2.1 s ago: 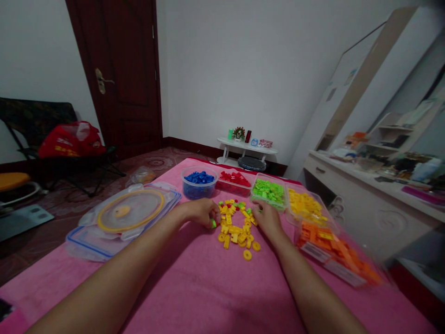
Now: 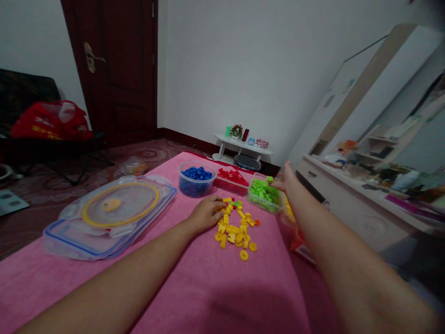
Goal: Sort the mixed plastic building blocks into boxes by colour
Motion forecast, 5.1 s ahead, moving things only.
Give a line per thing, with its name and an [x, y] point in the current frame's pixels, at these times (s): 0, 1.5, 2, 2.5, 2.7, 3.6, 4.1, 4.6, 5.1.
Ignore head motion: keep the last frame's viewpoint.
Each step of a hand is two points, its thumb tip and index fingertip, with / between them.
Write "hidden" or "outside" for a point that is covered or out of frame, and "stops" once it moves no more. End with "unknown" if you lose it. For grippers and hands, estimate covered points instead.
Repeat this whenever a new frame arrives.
small orange block: [257, 223] [257, 223] [257, 223] [257, 223] [257, 223] [254, 209] [252, 201] [237, 198] [233, 202]
handful of red blocks: hidden hidden hidden hidden hidden [256, 214] [260, 201] [245, 198] [241, 200]
left hand: [223, 212]/[229, 206] [220, 197]/[223, 193] [238, 202]/[243, 203] [225, 200]/[229, 197] [225, 207]/[229, 201] [218, 207]/[224, 208] [221, 212]/[224, 211] [230, 194]/[232, 200] [235, 199]/[230, 206]
right hand: [289, 154]/[271, 163] [238, 205]/[234, 199] [238, 193]/[231, 198] [271, 163]/[265, 170] [248, 185]/[245, 182] [260, 225]/[254, 218] [250, 208]/[250, 205] [236, 203]/[234, 198] [231, 207]/[231, 201]

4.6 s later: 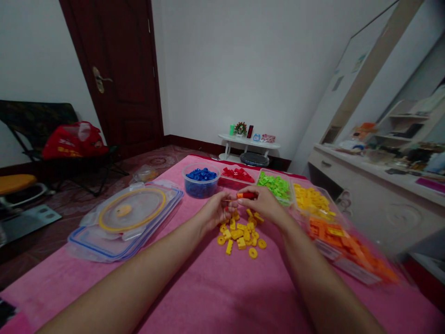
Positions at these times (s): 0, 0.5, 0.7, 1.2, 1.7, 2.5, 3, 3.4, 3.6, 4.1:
handful of red blocks: [248, 196] [245, 198] [245, 199] [323, 202] hidden hidden hidden hidden hidden [252, 199]
left hand: [233, 193]/[236, 199] [238, 197]/[234, 205] [237, 196]/[233, 205] [231, 194]/[228, 200] [228, 193]/[225, 200] [228, 192]/[225, 200] [221, 201]/[220, 203] [217, 228]/[220, 228] stops
right hand: [239, 201]/[237, 196] [235, 206]/[235, 200] [233, 203]/[239, 204] [302, 205]/[313, 212] [348, 234]/[341, 230] [311, 188]/[311, 188] [238, 196]/[236, 192] [243, 196]/[241, 197] [243, 191]/[242, 195] [254, 187]/[247, 190]

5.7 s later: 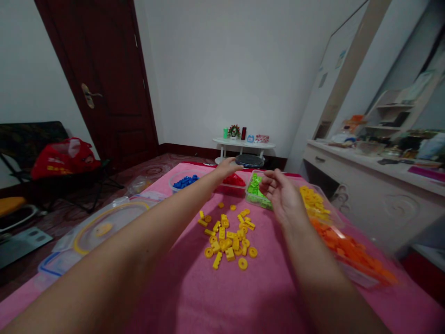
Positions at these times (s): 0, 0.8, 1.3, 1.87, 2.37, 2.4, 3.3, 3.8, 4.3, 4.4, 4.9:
handful of yellow blocks: [244, 219] [244, 215] [239, 202] [245, 217] [242, 206] [241, 207] [303, 190] hidden hidden hidden hidden
left hand: [245, 169]/[242, 164] [227, 220]/[230, 214] [239, 202]/[242, 182] [217, 238]/[228, 239] [231, 193]/[229, 191] [232, 192]/[231, 189] [229, 211]/[231, 211] [228, 210]/[230, 212] [228, 210]/[229, 212] [228, 210]/[229, 212] [227, 207]/[232, 207]
right hand: [276, 169]/[267, 173] [252, 218]/[246, 207] [241, 185]/[233, 195] [250, 223]/[245, 219] [243, 189]/[239, 194] [244, 189]/[237, 195] [302, 170]/[297, 177] [267, 164]/[264, 173] [255, 179]/[258, 181] [253, 180]/[257, 181] [243, 212]/[239, 206]

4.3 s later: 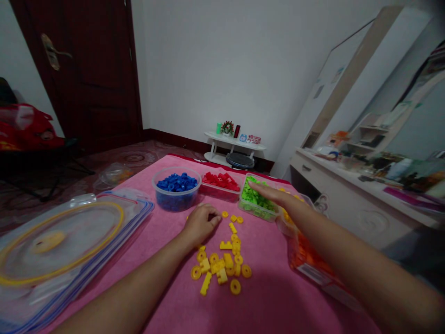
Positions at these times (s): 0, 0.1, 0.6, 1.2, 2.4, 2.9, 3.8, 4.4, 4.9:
handful of yellow blocks: [234, 223] [234, 223] [234, 220] [231, 223] [236, 214] [258, 212] [289, 210] hidden hidden
handful of yellow blocks: hidden hidden hidden hidden hidden hidden [228, 260] [217, 269] [237, 219]
left hand: [220, 217]/[220, 219] [219, 217]/[220, 219] [220, 215]/[224, 214] [221, 223]/[224, 224] [222, 190]/[227, 198] [246, 207]/[250, 210] [223, 188]/[224, 196] [187, 255]/[197, 231] [194, 243]/[199, 231]
right hand: [251, 184]/[252, 186] [249, 185]/[252, 187] [236, 221]/[231, 213] [234, 227]/[231, 223] [243, 200]/[231, 209] unknown

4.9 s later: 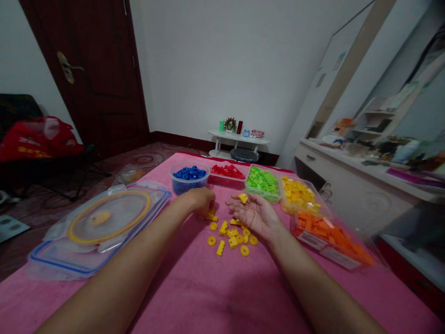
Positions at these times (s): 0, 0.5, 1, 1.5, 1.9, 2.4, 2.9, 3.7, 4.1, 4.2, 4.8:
handful of yellow blocks: [243, 199] [246, 210] [234, 217] [236, 211] [241, 214] [299, 178] hidden hidden hidden hidden hidden
handful of yellow blocks: hidden hidden hidden hidden hidden [226, 232] [226, 232] [230, 203] [246, 210] [246, 210] [250, 210]
left hand: [209, 220]/[212, 212] [204, 215]/[212, 210] [205, 213]/[208, 210] [222, 201]/[226, 201] [246, 193]/[247, 187] [223, 201]/[224, 202] [221, 202]/[222, 202] [224, 195]/[223, 202] [222, 192]/[223, 201] [223, 194]/[222, 201] [227, 206]/[226, 202]
right hand: [245, 195]/[234, 197] [253, 189]/[234, 196] [233, 218]/[234, 217] [242, 193]/[233, 200] [245, 194]/[234, 199] [304, 167]/[296, 170] [263, 183]/[262, 186] [230, 206]/[227, 196] [207, 237]/[207, 228] [206, 242]/[205, 236] [256, 213]/[253, 211]

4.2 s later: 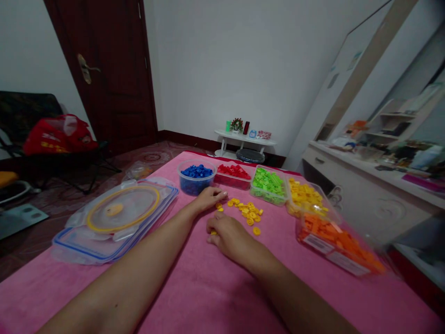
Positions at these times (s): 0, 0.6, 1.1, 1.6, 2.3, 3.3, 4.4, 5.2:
handful of yellow blocks: [251, 210] [255, 211] [262, 191] [240, 214] [252, 204] [306, 183] hidden hidden
left hand: [229, 193]/[228, 200] [232, 206]/[231, 202] [227, 192]/[226, 192] [226, 214]/[216, 209] [231, 185]/[234, 186] [236, 187]/[237, 191] [237, 193]/[238, 197] [245, 216]/[247, 212]
right hand: [212, 239]/[210, 233] [261, 214]/[258, 212] [265, 188]/[260, 185] [238, 215]/[238, 210] [258, 189]/[248, 194] [312, 173]/[301, 173] unknown

